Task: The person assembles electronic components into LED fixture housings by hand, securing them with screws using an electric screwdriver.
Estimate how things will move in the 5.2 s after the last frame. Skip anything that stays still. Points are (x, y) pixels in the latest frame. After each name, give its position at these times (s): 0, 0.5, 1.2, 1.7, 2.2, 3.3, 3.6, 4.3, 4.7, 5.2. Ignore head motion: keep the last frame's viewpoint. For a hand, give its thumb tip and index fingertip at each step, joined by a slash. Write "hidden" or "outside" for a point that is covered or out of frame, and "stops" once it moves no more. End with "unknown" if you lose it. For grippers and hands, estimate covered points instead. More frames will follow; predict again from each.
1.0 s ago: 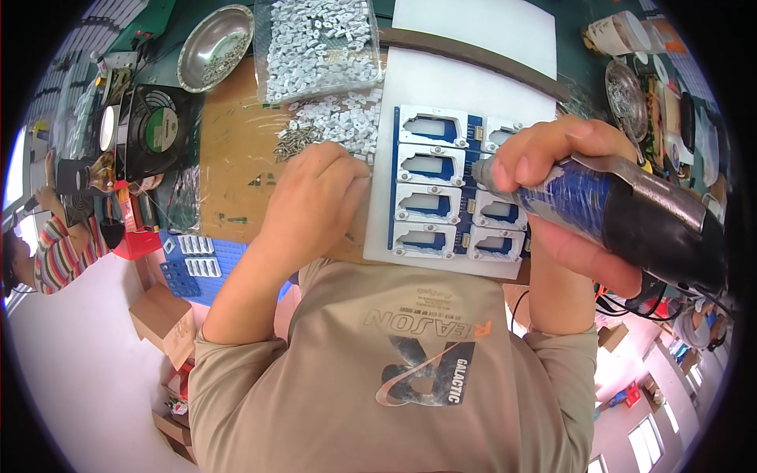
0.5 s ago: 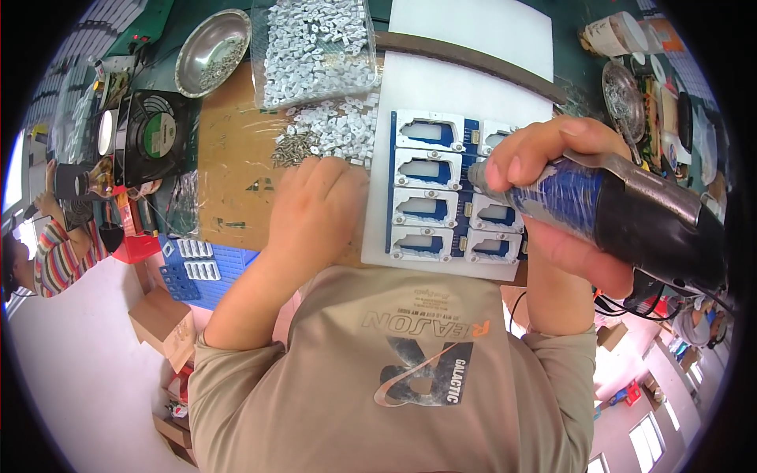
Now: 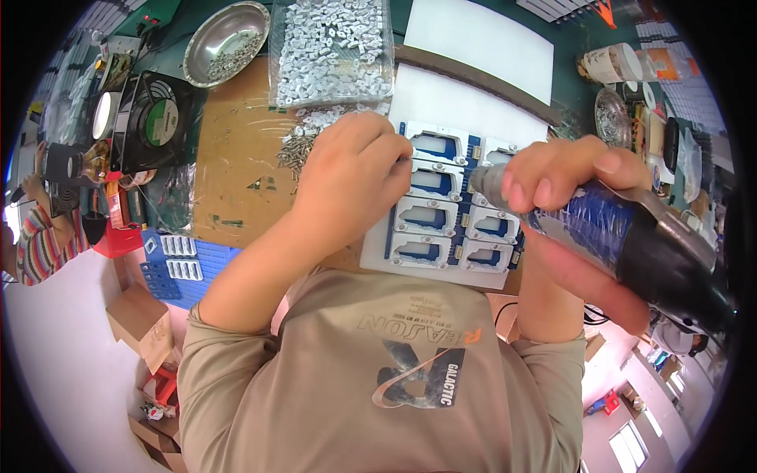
blue and black electric screwdriver: (615, 236) (574, 171) (543, 191) (588, 199) (612, 219) (593, 219) (594, 213) (598, 209) (598, 204) (606, 214)
left hand: (399, 165)/(401, 155) (409, 160)/(406, 153) (417, 168)/(407, 157) (407, 159)/(406, 149) (337, 190)/(338, 185) (348, 178)/(347, 177) (345, 181)/(351, 172) (350, 190)/(358, 182) (347, 185)/(358, 176) (356, 180)/(361, 173)
right hand: (611, 363)/(611, 158) (613, 336)/(500, 48) (427, 232)/(416, 99) (568, 269)/(465, 29) (622, 326)/(605, 140) (602, 320)/(570, 133) (604, 321)/(567, 132) (611, 311)/(571, 131) (611, 309)/(570, 129) (618, 304)/(573, 129)

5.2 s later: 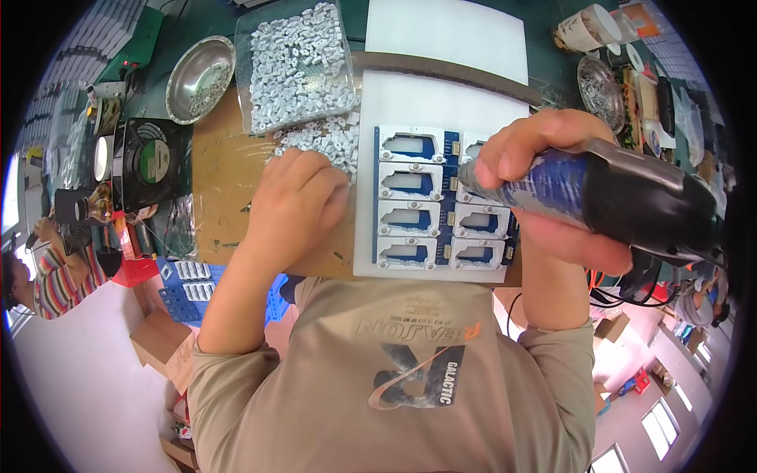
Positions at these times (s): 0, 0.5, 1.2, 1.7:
blue and black electric screwdriver: (591, 193) (595, 116) (560, 64) (529, 46)
left hand: (341, 189)/(344, 182) (413, 139)/(407, 134) (422, 138)/(411, 130) (422, 136)/(409, 131)
right hand: (619, 292)/(537, 102) (632, 247)/(467, 24) (608, 166)/(426, 16) (571, 140)/(412, 23)

